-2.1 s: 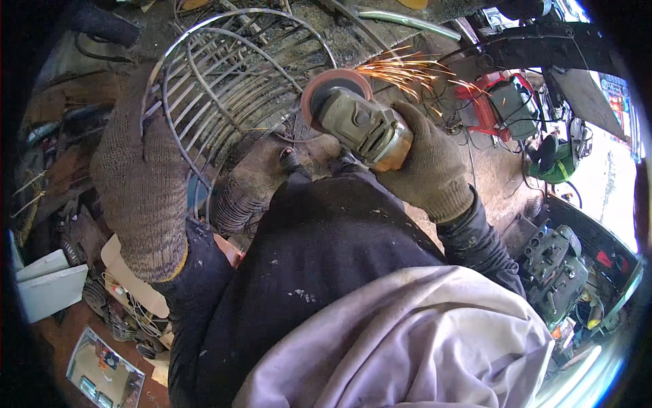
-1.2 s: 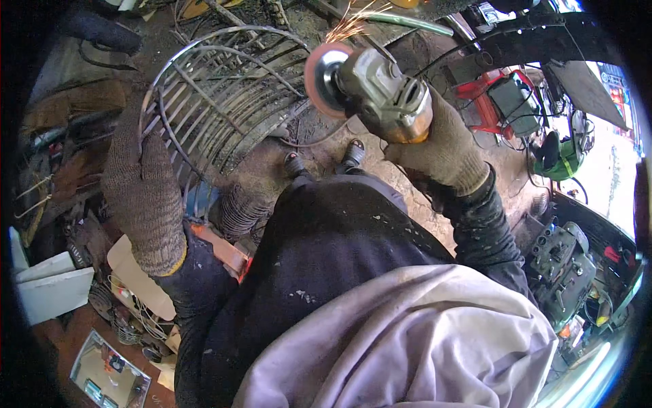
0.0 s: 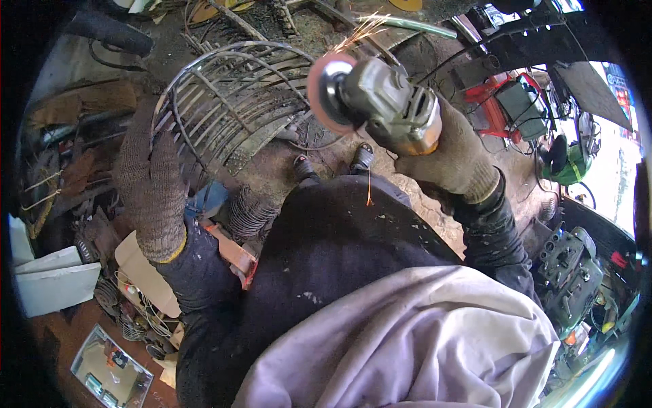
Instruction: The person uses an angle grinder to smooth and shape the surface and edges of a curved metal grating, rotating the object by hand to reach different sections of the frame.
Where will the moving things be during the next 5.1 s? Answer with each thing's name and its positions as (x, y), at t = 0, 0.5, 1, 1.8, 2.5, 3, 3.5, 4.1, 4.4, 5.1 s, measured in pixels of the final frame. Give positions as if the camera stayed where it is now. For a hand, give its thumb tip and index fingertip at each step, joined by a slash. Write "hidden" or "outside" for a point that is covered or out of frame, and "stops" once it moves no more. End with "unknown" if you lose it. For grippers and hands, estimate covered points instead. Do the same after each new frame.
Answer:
orange and grey angle grinder: (382, 102) (361, 114) (371, 113) (371, 89) (384, 98) (358, 112) (366, 84) (384, 86) (392, 93) (365, 106)
curved metal wire grating: (234, 104) (240, 100) (246, 96) (232, 105) (237, 104) (242, 100) (238, 97) (235, 105) (237, 108) (239, 98)
left hand: (168, 127)/(156, 98) (175, 120)/(168, 89) (178, 119)/(172, 92) (172, 131)/(160, 105) (169, 133)/(158, 98) (179, 110)/(176, 79) (176, 116)/(172, 85) (171, 130)/(165, 98) (168, 133)/(160, 101) (175, 117)/(179, 77)
right hand: (399, 164)/(403, 99) (387, 160)/(403, 93) (392, 164)/(411, 97) (394, 163)/(397, 91) (405, 165)/(401, 94) (378, 157)/(401, 89) (388, 143)/(412, 71) (415, 159)/(400, 79) (426, 162)/(403, 87) (395, 154)/(406, 74)

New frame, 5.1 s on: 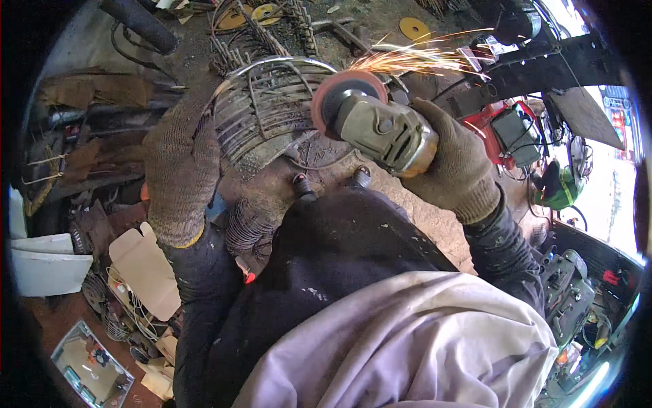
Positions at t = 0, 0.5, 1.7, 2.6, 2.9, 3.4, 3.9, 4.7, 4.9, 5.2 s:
orange and grey angle grinder: (377, 126) (365, 94) (394, 101) (380, 106) (389, 102) (378, 83) (357, 88) (368, 89) (354, 87) (406, 91)
curved metal wire grating: (267, 107) (258, 116) (263, 115) (264, 109) (265, 105) (273, 108) (256, 117) (267, 105) stops
left hand: (205, 115)/(214, 78) (211, 118)/(217, 80) (211, 130)/(216, 88) (214, 117)/(219, 78) (201, 114)/(205, 73) (219, 107)/(229, 67) (217, 119)/(230, 78) (218, 103)/(230, 63) (217, 99)/(226, 59) (199, 112)/(202, 81)
right hand: (400, 171)/(414, 100) (394, 160)/(407, 76) (440, 170)/(417, 87) (411, 157)/(417, 79) (412, 159)/(424, 86) (403, 141)/(416, 60) (403, 155)/(398, 55) (401, 141)/(409, 58) (391, 133)/(398, 52) (428, 148)/(431, 81)

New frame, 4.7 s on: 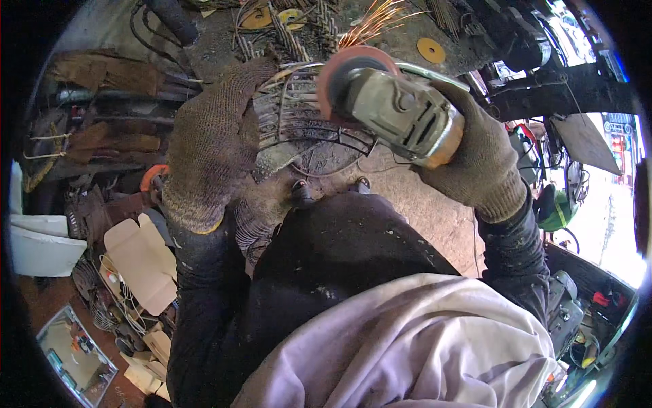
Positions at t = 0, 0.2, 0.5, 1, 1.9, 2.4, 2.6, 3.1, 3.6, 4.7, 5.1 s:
orange and grey angle grinder: (392, 107) (380, 104) (424, 112) (434, 147) (381, 138) (389, 134) (395, 140) (398, 141) (401, 141) (401, 140) (408, 145)
curved metal wire grating: (297, 110) (294, 110) (295, 112) (269, 111) (258, 107) (254, 111) (253, 114) (243, 116) (250, 113) stops
left hand: (248, 101)/(266, 63) (247, 97)/(262, 59) (225, 108)/(232, 77) (202, 102)/(200, 78) (202, 103)/(189, 76) (197, 103)/(193, 75) (194, 103)/(191, 78) (191, 100)/(185, 78) (197, 98)/(195, 77) (196, 97)/(194, 66) (196, 97)/(190, 75)
right hand: (418, 159)/(433, 83) (408, 151)/(424, 75) (439, 167)/(447, 105) (430, 185)/(442, 145) (381, 178)/(404, 138) (389, 178)/(407, 137) (401, 185)/(403, 141) (412, 188)/(405, 144) (416, 188)/(405, 147) (423, 189)/(409, 136) (430, 189)/(414, 139)

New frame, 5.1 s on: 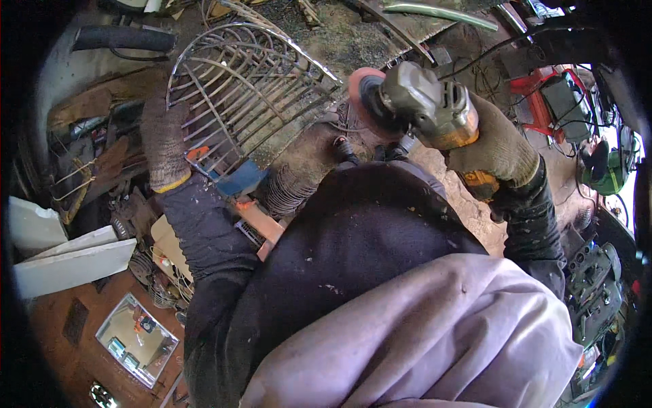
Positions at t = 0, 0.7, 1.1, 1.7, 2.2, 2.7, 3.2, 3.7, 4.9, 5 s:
orange and grey angle grinder: (420, 106) (402, 106) (414, 111) (402, 111) (408, 112) (404, 111) (405, 126) (392, 112) (383, 120) (392, 120)
curved metal wire grating: (248, 97) (246, 95) (246, 91) (252, 87) (253, 87) (252, 88) (258, 87) stops
right hand: (450, 163)/(429, 97) (430, 168)/(429, 96) (443, 173)/(446, 100) (427, 169)/(440, 93) (427, 166)/(442, 93) (425, 169)/(441, 92) (430, 175)/(444, 107) (417, 163)/(434, 93) (405, 158)/(420, 100) (409, 160)/(427, 103)

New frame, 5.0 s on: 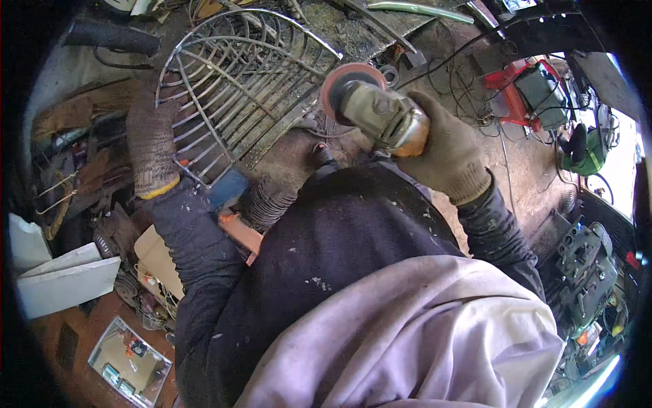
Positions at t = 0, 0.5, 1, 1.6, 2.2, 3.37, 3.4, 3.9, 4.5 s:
orange and grey angle grinder: (377, 112) (380, 99) (360, 98) (356, 86) (368, 82) (381, 77) (382, 77) (367, 94) (342, 104)
curved metal wire grating: (242, 89) (227, 97) (222, 107) (222, 101) (225, 103) (229, 101) (230, 100) (228, 97) (220, 100)
left hand: (173, 105)/(164, 77) (175, 99)/(159, 83) (189, 95)/(156, 97) (199, 84)/(167, 90) (193, 92)/(160, 99) (193, 90)/(156, 99) (193, 91)/(157, 99) (195, 88)/(157, 95) (195, 84)/(157, 86)
right hand: (395, 151)/(410, 94) (398, 146)/(396, 93) (401, 148)/(373, 83) (408, 137)/(367, 69) (416, 130)/(384, 57) (418, 116)/(398, 59) (418, 117)/(399, 60) (403, 127)/(386, 68) (365, 145)/(365, 79)

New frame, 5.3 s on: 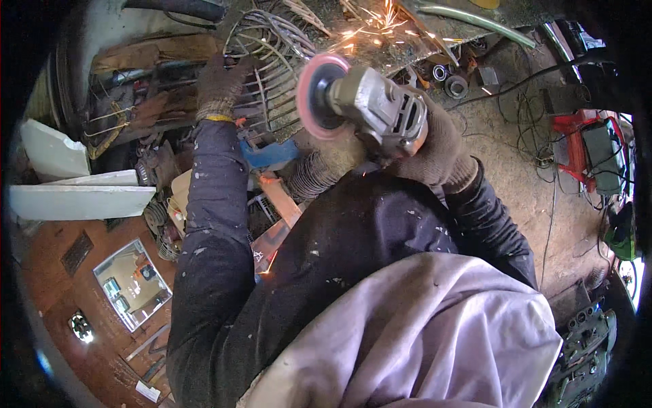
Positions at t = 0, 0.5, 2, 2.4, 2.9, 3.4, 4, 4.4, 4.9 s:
orange and grey angle grinder: (365, 102) (371, 94) (367, 89) (366, 82) (375, 108) (359, 113) (360, 108) (375, 96) (364, 95)
curved metal wire grating: (269, 71) (267, 76) (267, 83) (266, 77) (274, 80) (276, 72) (278, 68) (283, 66) (274, 68)
left hand: (254, 61)/(219, 54) (258, 59)/(228, 54) (260, 64)/(229, 56) (260, 62)/(230, 54) (259, 61)/(226, 54) (264, 58)/(231, 50) (261, 56)/(229, 44) (263, 56)/(233, 37) (263, 62)/(235, 51)
right hand: (384, 162)/(391, 90) (400, 159)/(394, 86) (426, 148)/(388, 76) (427, 139)/(384, 64) (405, 146)/(397, 73) (386, 155)/(386, 81) (385, 153)/(396, 80) (393, 142)/(401, 84) (393, 159)/(386, 87)

